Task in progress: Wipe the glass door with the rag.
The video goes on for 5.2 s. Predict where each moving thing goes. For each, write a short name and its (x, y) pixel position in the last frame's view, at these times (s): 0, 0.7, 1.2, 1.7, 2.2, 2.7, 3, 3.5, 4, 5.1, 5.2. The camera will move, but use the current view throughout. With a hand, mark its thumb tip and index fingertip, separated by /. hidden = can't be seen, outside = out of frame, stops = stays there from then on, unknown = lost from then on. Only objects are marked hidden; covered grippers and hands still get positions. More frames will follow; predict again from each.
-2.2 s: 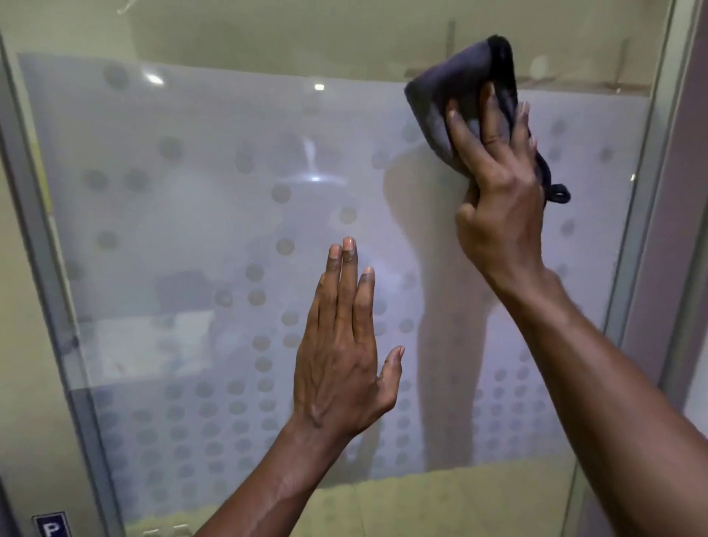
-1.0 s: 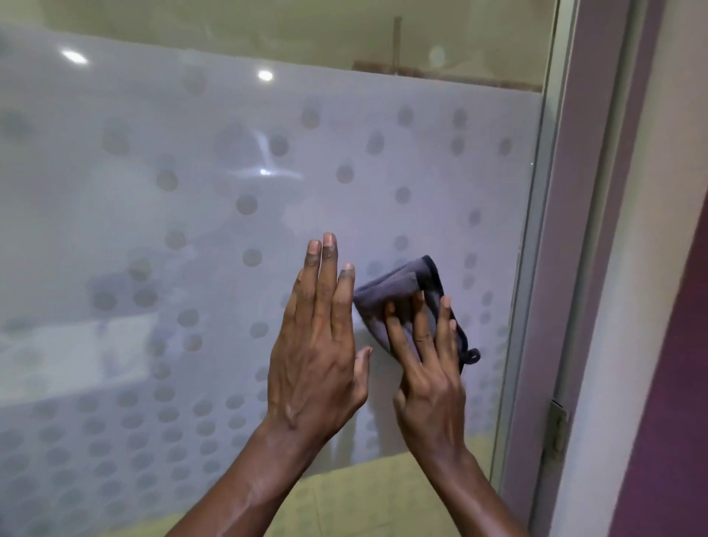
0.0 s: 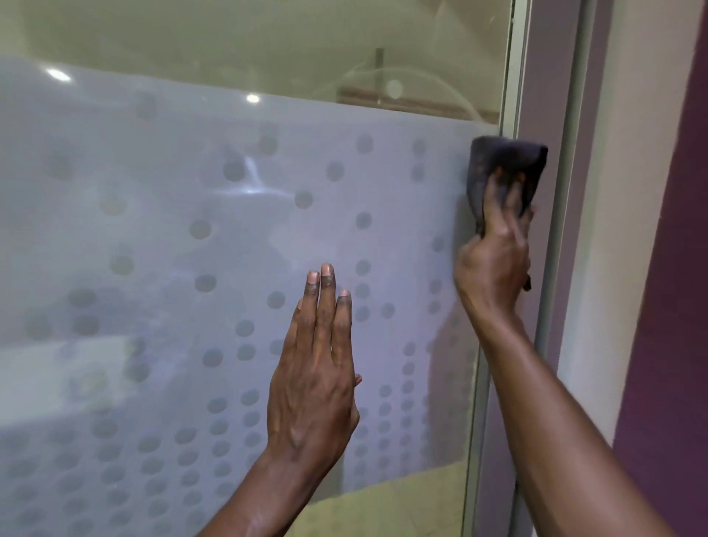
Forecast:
dark grey rag: (506, 183) (367, 215) (468, 215) (491, 120) (167, 101) (112, 336) (205, 210) outside (29, 263) (320, 305) (313, 293)
left hand: (352, 381)/(331, 287) (351, 384)/(332, 294) (346, 381)/(315, 301) (278, 390)/(225, 321) (220, 390)/(149, 323) (74, 449)/outside (10, 459)/outside outside outside (50, 520)/outside (48, 523)/outside
right hand: (490, 249)/(497, 178) (403, 269)/(355, 218) (468, 289)/(465, 219) (482, 184)/(493, 105) (196, 194)/(134, 86) (141, 397)/(71, 333) (219, 306)/(197, 205) outside (86, 332)/outside (286, 385)/(315, 306) (269, 363)/(312, 293)

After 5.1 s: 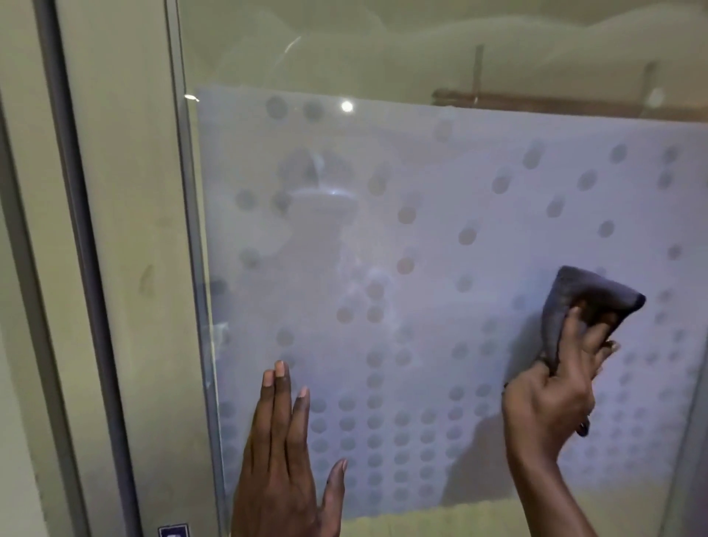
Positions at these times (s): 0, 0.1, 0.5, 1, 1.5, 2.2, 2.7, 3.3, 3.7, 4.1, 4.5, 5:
dark grey rag: (584, 310) (583, 298) (360, 230) (487, 150) outside (461, 329) outside (492, 367) (300, 405) (383, 430) (591, 385) (696, 404)
left hand: (352, 470)/(303, 384) (350, 472)/(304, 386) (404, 461)/(360, 386) (434, 444)/(396, 384) (433, 445)/(394, 380) (436, 447)/(397, 382) (446, 450)/(417, 381) (342, 461)/(287, 396) (289, 489)/(235, 421) (342, 507)/(288, 446) (377, 495)/(317, 431) (349, 496)/(282, 432)
right hand: (543, 382)/(577, 311) (532, 360)/(577, 298) (369, 303)/(334, 223) (499, 236)/(476, 148) outside (496, 365)/(446, 325) (690, 363)/(700, 297) (474, 437)/(480, 371) (307, 449)/(282, 407) (403, 471)/(369, 431) (591, 467)/(581, 400) (650, 464)/(681, 414)

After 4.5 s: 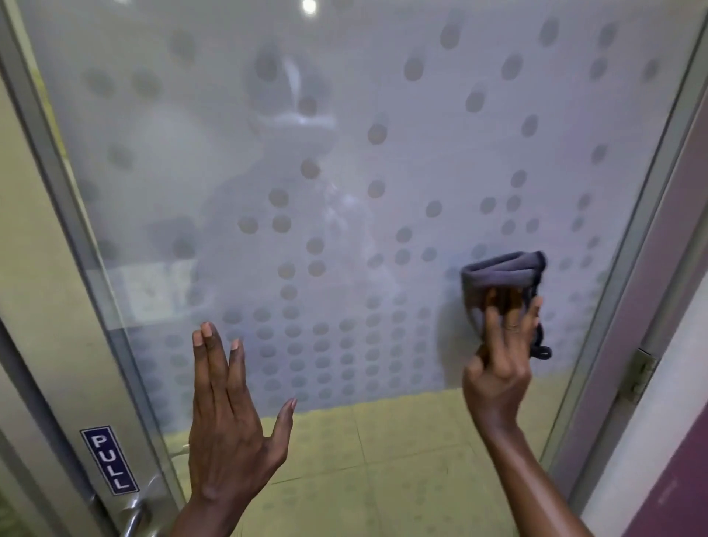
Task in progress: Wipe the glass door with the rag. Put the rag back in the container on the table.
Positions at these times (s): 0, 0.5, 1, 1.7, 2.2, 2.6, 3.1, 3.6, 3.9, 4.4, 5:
dark grey rag: (503, 290) (596, 303) (315, 275) (254, 389) (284, 503) outside outside outside hidden hidden hidden
left hand: (291, 393)/(229, 339) (263, 394)/(188, 341) (231, 402)/(158, 344) (218, 416)/(153, 351) (234, 485)/(198, 409) outside outside unknown
right hand: (494, 361)/(493, 304) (548, 357)/(582, 313) (322, 351)/(298, 287) (269, 425)/(244, 393) outside/(273, 495) outside outside outside unknown

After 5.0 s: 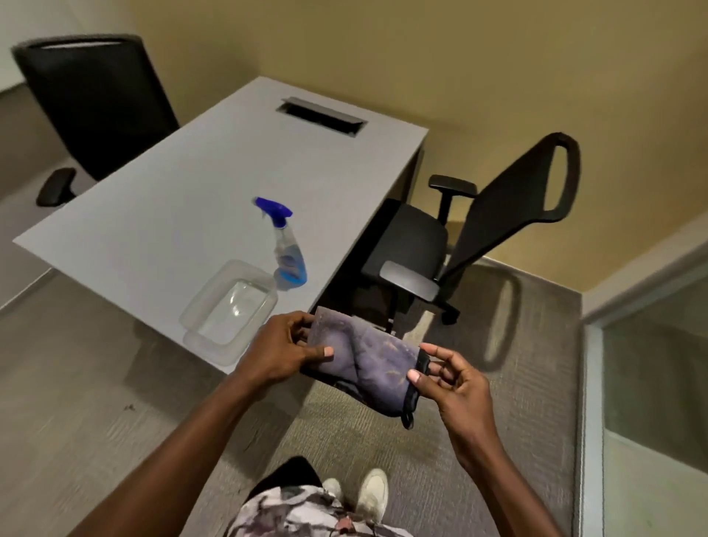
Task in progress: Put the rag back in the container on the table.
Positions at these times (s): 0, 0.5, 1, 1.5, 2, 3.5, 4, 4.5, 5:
dark grey rag: (365, 363) (273, 324) (211, 299) (216, 308) (220, 314) stops
spray bottle with blue trigger: (285, 246) (285, 246) (285, 246) (285, 246) (285, 246) (247, 236) (230, 271) (227, 268) (225, 266)
left hand: (335, 353)/(327, 327) (246, 306)/(242, 286) (191, 296)/(187, 275) (192, 306)/(194, 298) (192, 310)/(203, 295) (190, 308)/(184, 301) stops
right hand: (410, 376)/(421, 349) (303, 335)/(317, 312) (228, 298)/(249, 286) (228, 308)/(242, 296) (234, 319)/(235, 309) (224, 229)/(252, 221) (216, 269)/(244, 261) (218, 265)/(246, 260) (226, 281)/(256, 264)

